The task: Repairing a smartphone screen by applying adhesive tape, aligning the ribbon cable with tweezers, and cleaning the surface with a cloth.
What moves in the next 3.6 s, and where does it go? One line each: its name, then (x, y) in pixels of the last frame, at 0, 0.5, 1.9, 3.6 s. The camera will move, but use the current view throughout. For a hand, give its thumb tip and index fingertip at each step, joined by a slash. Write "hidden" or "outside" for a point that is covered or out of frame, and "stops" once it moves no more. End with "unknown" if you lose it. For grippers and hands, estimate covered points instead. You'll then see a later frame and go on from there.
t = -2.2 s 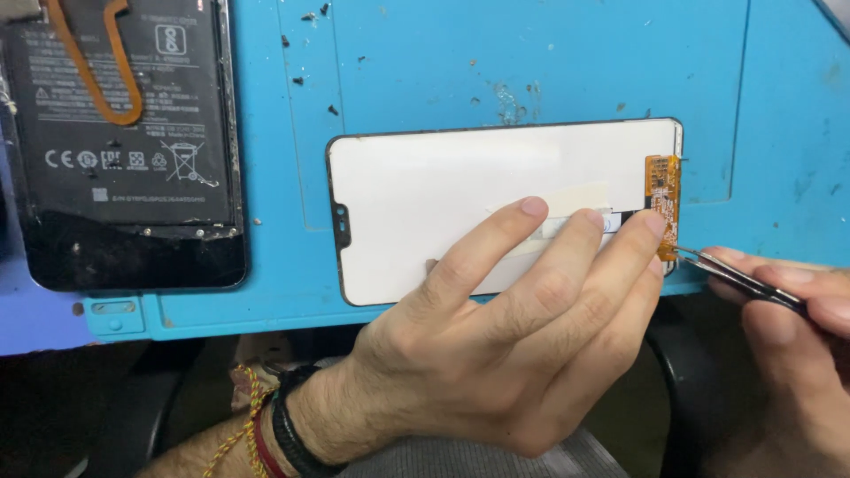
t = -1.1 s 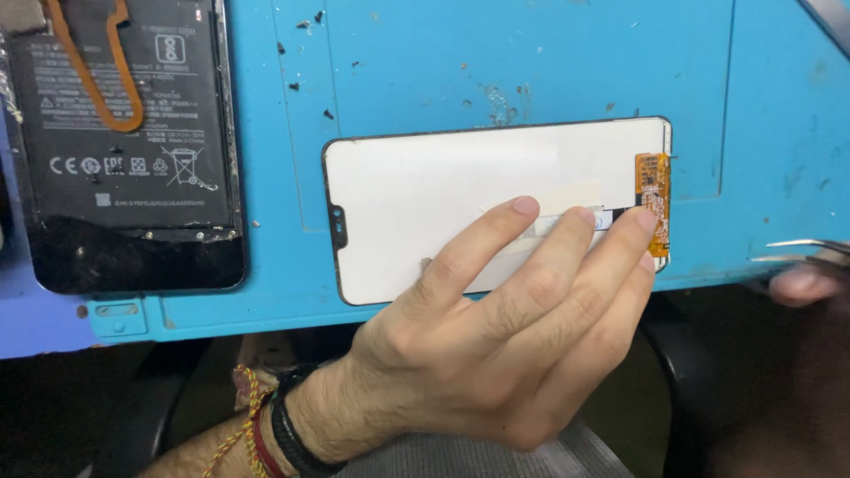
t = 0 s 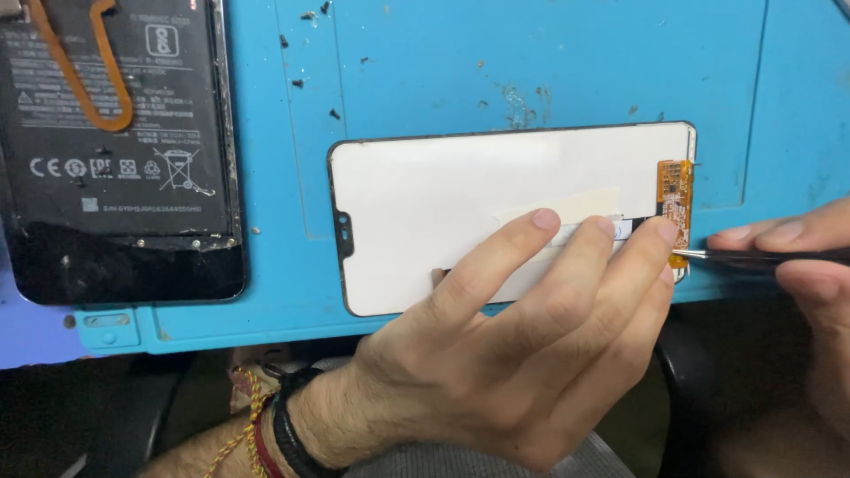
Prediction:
black tweezers: (784, 258) (783, 260) (814, 283) outside
left hand: (651, 329)/(657, 267) (657, 329)/(663, 266) (714, 331)/(715, 315) (298, 353)/(316, 339)
right hand: (807, 264)/(770, 250) (806, 253)/(770, 252) (833, 278)/(778, 275) (791, 232)/outside

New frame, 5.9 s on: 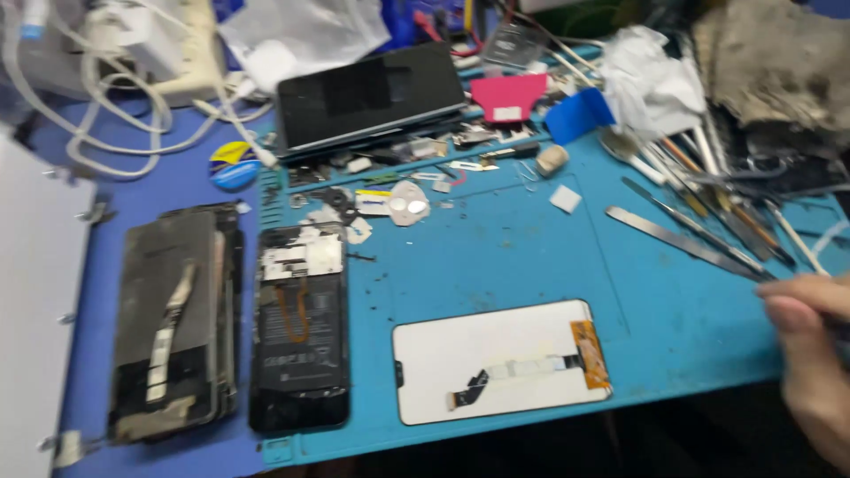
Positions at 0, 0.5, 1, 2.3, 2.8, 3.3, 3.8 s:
black tweezers: (834, 332) (678, 293) stops
worn grey cloth: (777, 64) (777, 64) (803, 75) outside outside outside outside
right hand: (763, 294)/(761, 282) (760, 217)/(785, 202) (733, 90)/(741, 48) (562, 474)/(542, 460) outside (585, 448)/(573, 444) (519, 459)/(498, 457)

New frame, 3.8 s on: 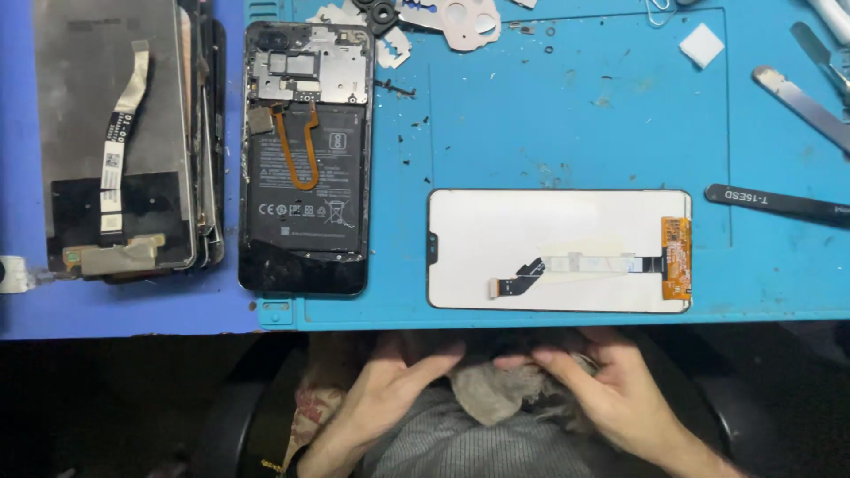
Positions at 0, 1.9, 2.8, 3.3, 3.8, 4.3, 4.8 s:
worn grey cloth: (502, 388) (473, 400) (440, 447) (424, 434) (477, 460) (487, 427) (486, 423)
left hand: (462, 354)/(434, 371) (459, 456)/(465, 406) outside/(499, 470) (432, 452)/(447, 400) outside outside outside
right hand: (535, 355)/(508, 349) (502, 381)/(510, 399) (550, 397)/(457, 415) (584, 420)/(566, 399) (546, 371)/(487, 396) (540, 396)/(510, 356) (520, 389)/(506, 304)

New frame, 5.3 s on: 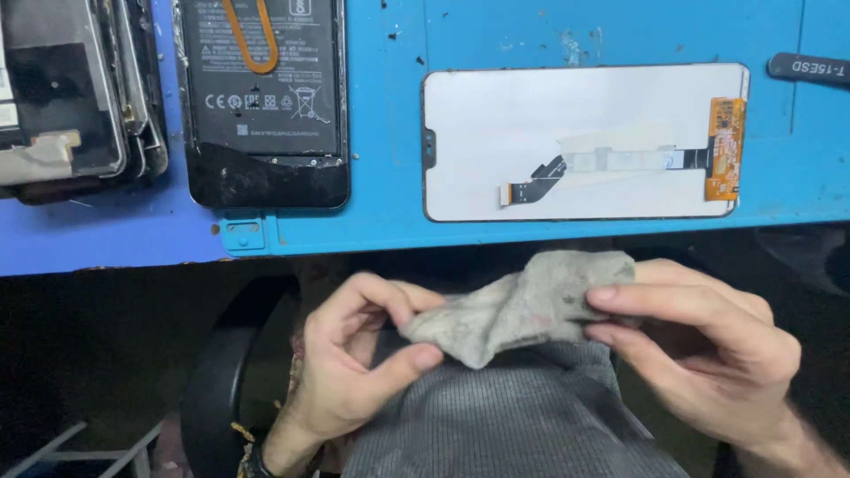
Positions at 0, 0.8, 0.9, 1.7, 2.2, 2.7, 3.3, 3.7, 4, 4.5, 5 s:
worn grey cloth: (521, 305) (506, 302) (504, 303) (598, 381) (691, 369) (673, 364) (779, 117) (676, 135) (661, 129) (784, 129) (612, 120)
left hand: (445, 356)/(412, 319) (454, 344)/(462, 288) (439, 328)/(456, 282) (633, 422)/(625, 357) (648, 348)/(616, 351) (639, 355)/(628, 353) (693, 180)/(688, 137) (674, 172)/(650, 141) (628, 178)/(625, 160) (610, 211)/(604, 182) (535, 211)/(562, 180)
right hand: (587, 327)/(606, 289) (575, 323)/(598, 262) (570, 326)/(580, 282) (632, 393)/(605, 375) (711, 393)/(676, 372) (681, 393)/(670, 352) (796, 149)/(734, 136) (739, 186)/(675, 148) (735, 170)/(681, 142) (754, 141)/(812, 163) (657, 136)/(651, 146)

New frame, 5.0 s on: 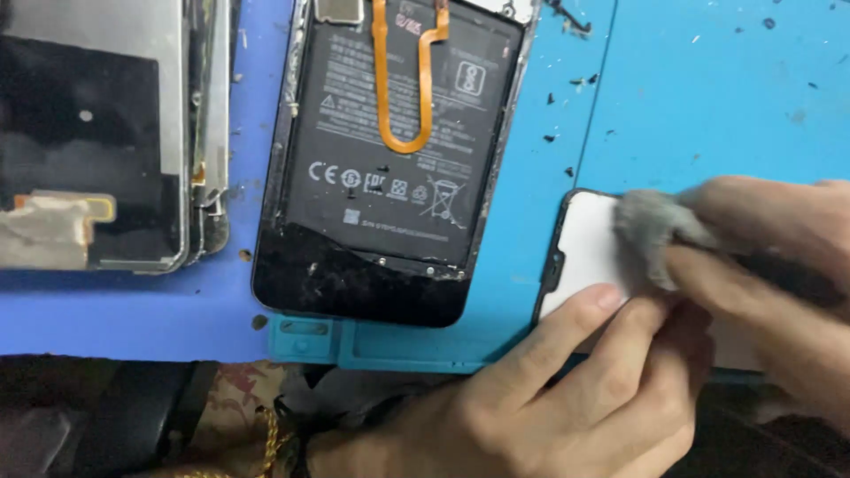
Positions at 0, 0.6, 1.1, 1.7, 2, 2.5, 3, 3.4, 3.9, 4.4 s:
worn grey cloth: (653, 228) (686, 222) (760, 244) (652, 227) (665, 221) (653, 222) (651, 214) (615, 201) (609, 203) (623, 213)
left hand: (685, 397)/(688, 345) (659, 405)/(665, 351) (654, 370)/(661, 337) (658, 372)/(663, 339) (666, 384)/(669, 362) (674, 427)/(692, 391) (664, 416)/(682, 380) (681, 426)/(686, 398) (681, 421)/(694, 390) (710, 437)/(708, 398)
right hand: (702, 263)/(684, 263) (707, 253)/(691, 272) (704, 262)/(702, 269) (655, 246)/(695, 260) (695, 247)/(700, 233) (703, 284)/(670, 227) (699, 284)/(664, 226) (670, 267)/(636, 237) (642, 244)/(664, 232) (655, 276)/(656, 234)

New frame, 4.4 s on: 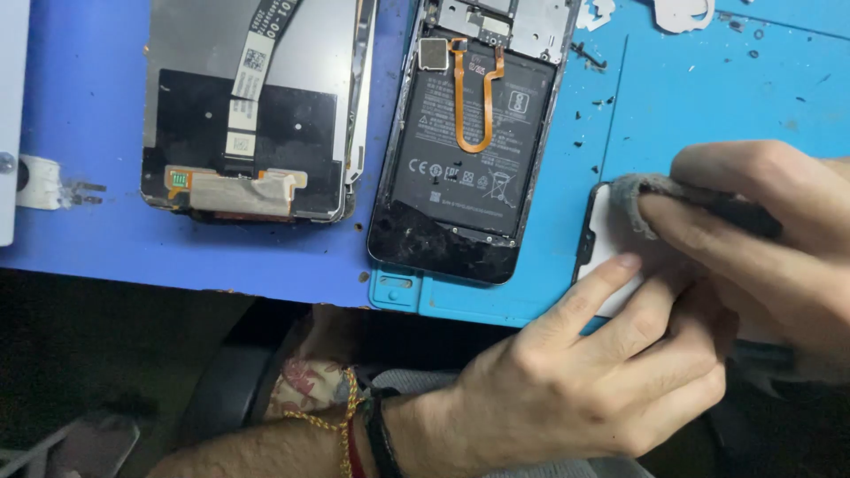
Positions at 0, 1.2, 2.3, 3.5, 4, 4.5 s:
worn grey cloth: (640, 198) (655, 197) (622, 183) (623, 185) (623, 185) (624, 209)
left hand: (704, 342)/(711, 328) (696, 339)/(696, 337) (684, 349)/(680, 352) (689, 352)/(674, 356) (690, 352)/(679, 354) (705, 355)/(691, 361)
right hand: (670, 248)/(667, 212) (672, 236)/(696, 218) (649, 215)/(619, 196) (644, 216)/(619, 197) (640, 204)/(624, 192) (653, 228)/(624, 215)

